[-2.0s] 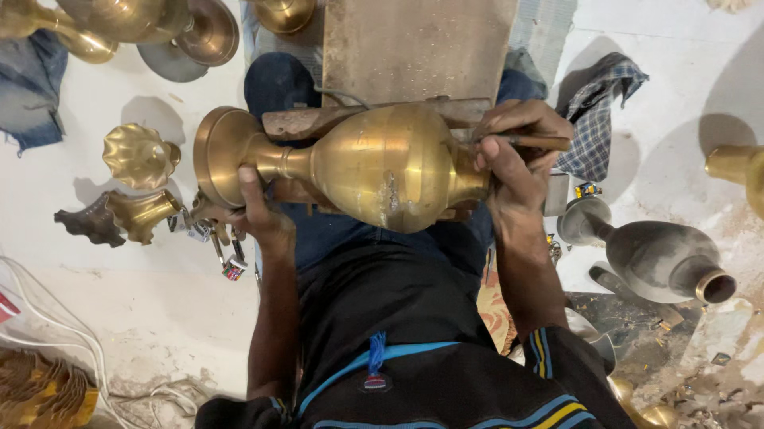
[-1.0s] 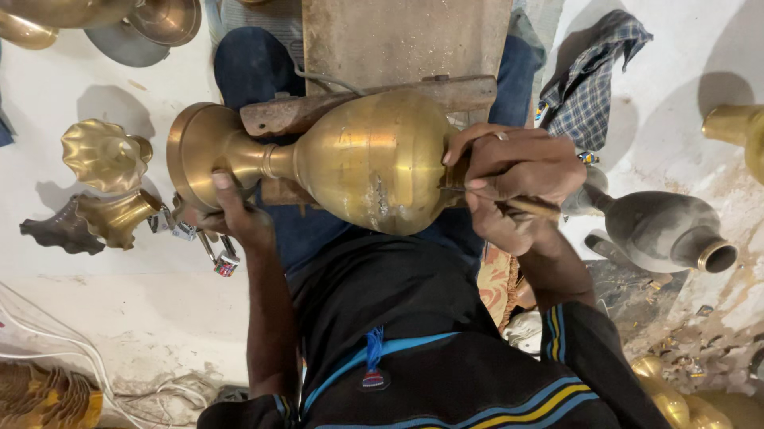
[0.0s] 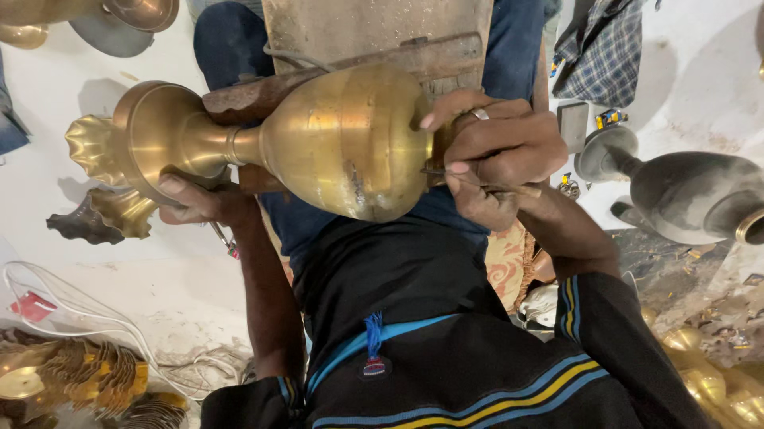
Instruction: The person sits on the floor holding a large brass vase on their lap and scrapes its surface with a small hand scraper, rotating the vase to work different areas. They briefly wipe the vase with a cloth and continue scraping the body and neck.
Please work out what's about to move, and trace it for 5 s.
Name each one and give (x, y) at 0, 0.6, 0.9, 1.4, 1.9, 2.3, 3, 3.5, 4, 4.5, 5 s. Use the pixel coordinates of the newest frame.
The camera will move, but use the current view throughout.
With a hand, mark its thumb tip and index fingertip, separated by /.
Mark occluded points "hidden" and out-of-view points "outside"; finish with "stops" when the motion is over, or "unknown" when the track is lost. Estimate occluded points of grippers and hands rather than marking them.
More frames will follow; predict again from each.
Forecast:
wooden-handled hand scraper: (483, 182) (480, 181) (480, 181) (479, 180) (480, 179) (479, 180) (475, 183) (477, 175) (472, 179) (489, 163) (486, 178)
left hand: (165, 179)/(182, 154) (159, 169)/(196, 158) (156, 162)/(186, 147) (161, 143)/(141, 159) (179, 166)/(169, 161) (172, 138)/(153, 144) (181, 165)/(160, 157) (240, 165)/(183, 125) (151, 157)/(170, 89) (176, 184)/(153, 89) (152, 153)/(167, 86)
right hand: (456, 164)/(478, 182) (440, 158)/(464, 176) (443, 160)/(466, 175) (443, 158)/(466, 173) (448, 161)/(461, 169) (445, 156)/(463, 172) (437, 166)/(454, 176) (446, 175)/(456, 176) (456, 178)/(470, 172) (487, 162)/(498, 151) (448, 172)/(464, 173)

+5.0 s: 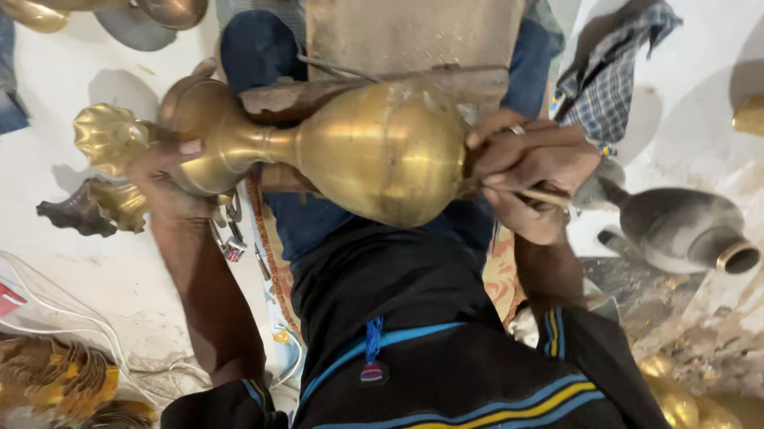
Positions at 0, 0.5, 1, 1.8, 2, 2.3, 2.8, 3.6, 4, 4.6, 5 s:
left hand: (188, 144)/(204, 82) (214, 170)/(149, 81) (214, 165)/(163, 85) (209, 142)/(204, 76) (218, 168)/(174, 76) (212, 169)/(184, 88) (206, 155)/(188, 100) (183, 130)/(186, 112) (220, 171)/(184, 89) (195, 127)/(192, 104) (214, 164)/(184, 80)
right hand: (484, 183)/(499, 185) (483, 170)/(498, 179) (484, 166)/(504, 187) (491, 177)/(505, 185) (489, 168)/(504, 183) (493, 175)/(507, 184) (490, 174)/(499, 182) (487, 176)/(502, 186) (484, 181)/(508, 194) (477, 177)/(496, 192) (476, 175)/(503, 193)

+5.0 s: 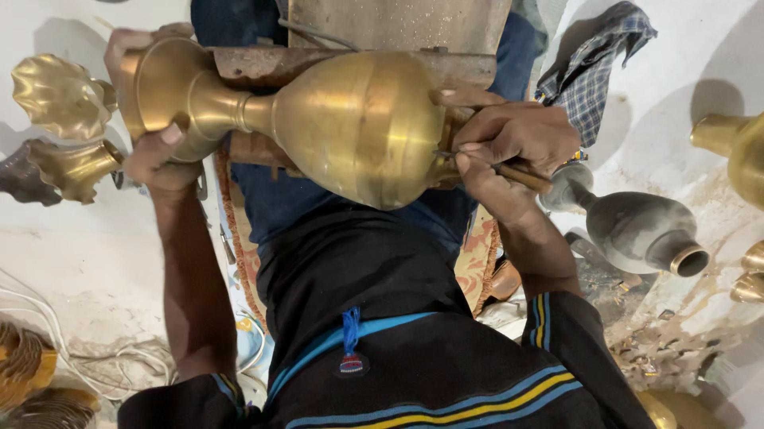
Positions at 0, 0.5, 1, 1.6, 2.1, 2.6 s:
left hand: (174, 122)/(143, 25) (164, 96)/(159, 58) (177, 111)/(165, 71) (169, 144)/(130, 21) (169, 129)/(134, 35) (164, 112)/(163, 36)
right hand: (459, 151)/(485, 173) (459, 153)/(478, 170) (457, 151)/(481, 169) (449, 157)/(468, 167) (444, 150)/(463, 166) (453, 153)/(472, 169)

